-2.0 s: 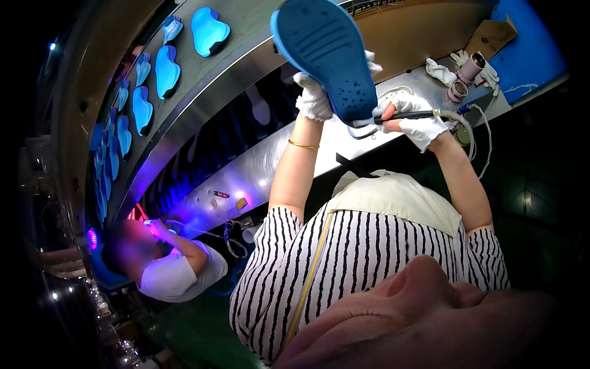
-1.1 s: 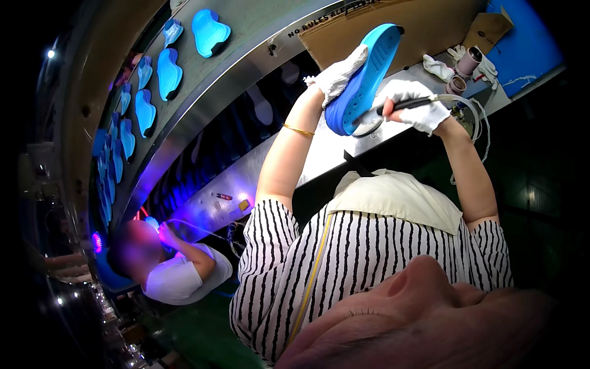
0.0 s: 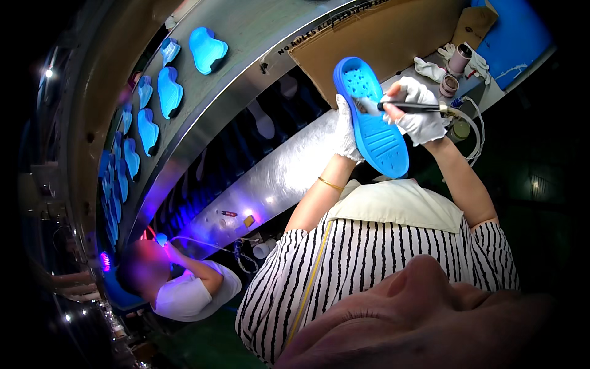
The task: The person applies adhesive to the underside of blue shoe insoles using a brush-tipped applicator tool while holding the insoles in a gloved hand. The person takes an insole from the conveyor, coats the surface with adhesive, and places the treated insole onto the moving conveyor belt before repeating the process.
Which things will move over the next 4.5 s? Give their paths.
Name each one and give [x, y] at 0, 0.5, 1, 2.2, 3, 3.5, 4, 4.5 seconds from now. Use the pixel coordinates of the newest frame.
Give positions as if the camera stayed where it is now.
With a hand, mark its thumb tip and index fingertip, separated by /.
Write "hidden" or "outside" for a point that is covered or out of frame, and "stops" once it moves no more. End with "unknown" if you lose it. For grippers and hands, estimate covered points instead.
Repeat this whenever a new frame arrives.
black adhesive brush with hose: [407, 107] [388, 137] [402, 126] [404, 136] [400, 131] [409, 131] [397, 135] [393, 123]
blue shoe insole: [371, 118] [349, 101] [344, 104] [348, 82] [386, 119] [381, 117] [368, 105] [360, 105]
left hand: [337, 97]/[375, 91] [313, 91]/[351, 79] [299, 89]/[341, 72] [305, 84]/[352, 64] [360, 88]/[374, 96] [346, 88]/[371, 98] [330, 98]/[366, 91] [325, 102]/[364, 94]
right hand: [384, 107]/[388, 98] [377, 137]/[376, 127] [382, 131]/[382, 123] [384, 141]/[385, 136] [390, 150]/[387, 144] [393, 144]/[394, 138] [378, 134]/[382, 134] [369, 122]/[370, 119]

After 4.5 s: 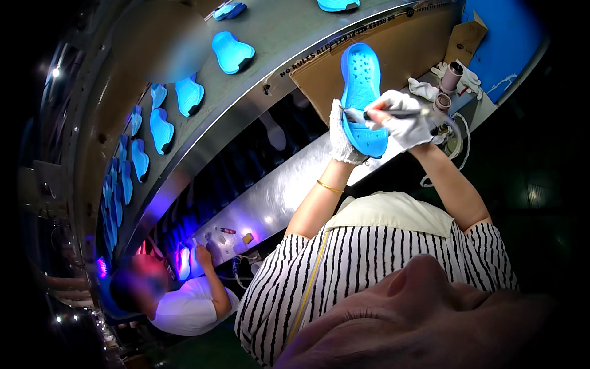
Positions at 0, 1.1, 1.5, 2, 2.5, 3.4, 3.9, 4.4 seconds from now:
black adhesive brush with hose: [393, 114] [411, 104] [408, 109] [411, 100] [382, 102] [389, 151] [400, 131] [393, 147]
blue shoe insole: [362, 98] [276, 27] [276, 27] [276, 27] [276, 27] [276, 27] [276, 27] hidden
blue shoe insole: [232, 53] [232, 53] [238, 49] [303, 159] [354, 149] [345, 158] [339, 127] [309, 113]
left hand: [334, 102]/[368, 95] [302, 24]/[319, 19] [262, 63]/[254, 58] [225, 114]/[254, 131] [306, 120]/[341, 102] [306, 128]/[346, 114] [305, 130]/[360, 107] [279, 135]/[324, 86]
right hand: [372, 115]/[373, 112] [402, 105]/[403, 99] [398, 112]/[397, 104] [397, 105]/[394, 95] [361, 107]/[365, 98] [376, 157]/[376, 149] [385, 142]/[384, 136] [379, 153]/[378, 146]

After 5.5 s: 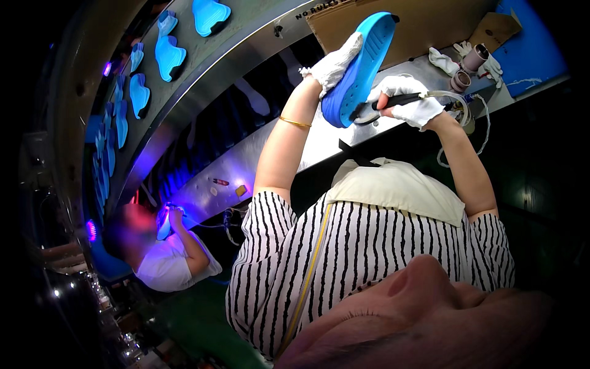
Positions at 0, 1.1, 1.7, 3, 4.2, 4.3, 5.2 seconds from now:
black adhesive brush with hose: [396, 101] [405, 95] [398, 118] [406, 102] [409, 97] [411, 96] [414, 104]
blue shoe insole: [360, 71] [382, 100] [360, 77] [346, 40] [390, 70] [393, 70] [377, 55]
left hand: [360, 37]/[368, 53] [349, 73]/[382, 74] [319, 60]/[360, 55] [306, 54]/[353, 32] [360, 42]/[374, 51] [363, 44]/[375, 52] [335, 45]/[379, 50]
right hand: [386, 114]/[385, 107] [391, 87]/[394, 81] [383, 114]/[384, 99] [386, 103]/[386, 97] [395, 116]/[392, 108] [397, 115]/[394, 108] [389, 109]/[392, 107]

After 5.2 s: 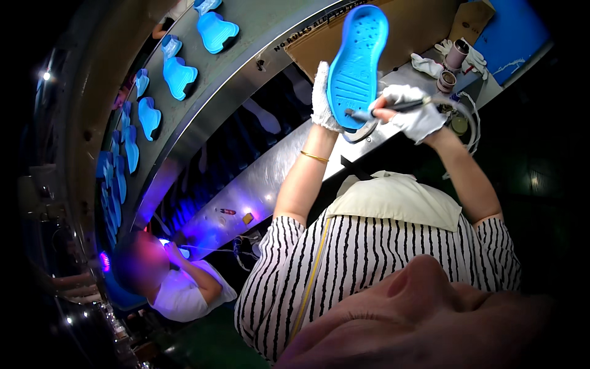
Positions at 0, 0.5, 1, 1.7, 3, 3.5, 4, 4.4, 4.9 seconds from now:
black adhesive brush with hose: [400, 107] [381, 116] [415, 65] [411, 81] [415, 85] [394, 82] [381, 123] [402, 136] [387, 148]
blue shoe insole: [357, 67] [351, 77] [367, 86] [325, 49] outside outside outside hidden hidden
blue shoe insole: [217, 32] [217, 32] [217, 32] [217, 32] [275, 136] [364, 124] [351, 124] [354, 133] [328, 107]
left hand: [321, 65]/[362, 63] [323, 79]/[362, 72] [333, 82]/[366, 77] [293, 50]/[336, 40] [174, 95]/[213, 117] [314, 96]/[351, 76] [300, 96]/[343, 79] [314, 118]/[360, 110] [291, 113]/[350, 87]
right hand: [377, 116]/[380, 113] [363, 114]/[367, 114] [394, 56]/[395, 63] [397, 83]/[395, 76] [398, 83]/[402, 77] [376, 78]/[382, 71] [364, 127]/[365, 118] [385, 141]/[386, 136] [370, 151]/[369, 146]

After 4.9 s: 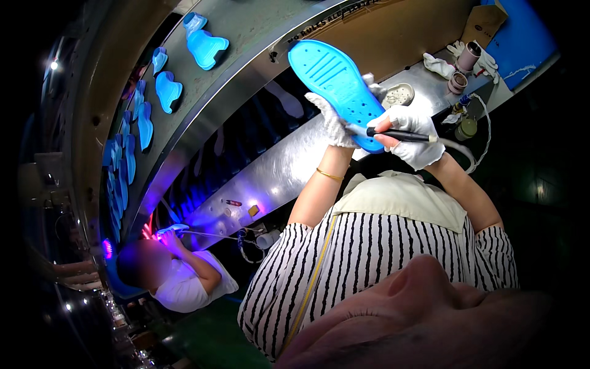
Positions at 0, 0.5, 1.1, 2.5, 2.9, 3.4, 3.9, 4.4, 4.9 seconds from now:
black adhesive brush with hose: [396, 135] [408, 120] [399, 128] [411, 86] [388, 122] [396, 126] [421, 99] [399, 136] [409, 125]
blue shoe insole: [339, 92] [318, 78] [373, 80] [371, 113] [363, 102] [344, 99] [360, 80] [342, 67] [343, 68]
left hand: [303, 98]/[363, 76] [279, 100]/[343, 56] [361, 60]/[376, 71] [345, 93]/[378, 90] [330, 86]/[364, 76] [301, 86]/[340, 70] [311, 89]/[364, 66] [309, 86]/[352, 60] [302, 78]/[351, 54]
right hand: [380, 137]/[379, 131] [390, 125]/[389, 117] [388, 138]/[385, 133] [391, 87]/[396, 78] [381, 119]/[380, 109] [384, 134]/[383, 122] [403, 100]/[405, 92] [379, 137]/[381, 129] [387, 130]/[385, 124]

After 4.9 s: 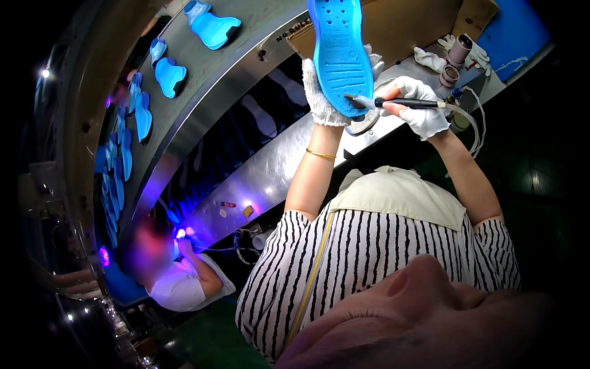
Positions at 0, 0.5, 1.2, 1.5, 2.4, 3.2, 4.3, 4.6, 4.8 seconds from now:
black adhesive brush with hose: [407, 103] [402, 106] [395, 101] [401, 95] [392, 87] [406, 49] [396, 63] [381, 59] [363, 91]
blue shoe insole: [340, 54] [350, 54] [383, 76] [381, 84] [355, 65] [352, 53] outside stops
blue shoe insole: [214, 30] [214, 30] [214, 30] [214, 30] [214, 30] [214, 30] [195, 48] [251, 139] [318, 166]
left hand: [301, 62]/[348, 41] [309, 52]/[359, 45] [359, 55]/[373, 66] [363, 62]/[374, 74] [320, 71]/[359, 62] [324, 58]/[360, 53] [195, 62]/[193, 61] [174, 113]/[202, 131] [275, 122]/[294, 132]
right hand: [386, 109]/[384, 103] [385, 111]/[385, 104] [384, 117]/[381, 111] [392, 111]/[389, 106] [368, 88]/[369, 89] [394, 52]/[391, 45] [381, 71]/[376, 60] [368, 67]/[365, 58] [352, 101]/[352, 91]

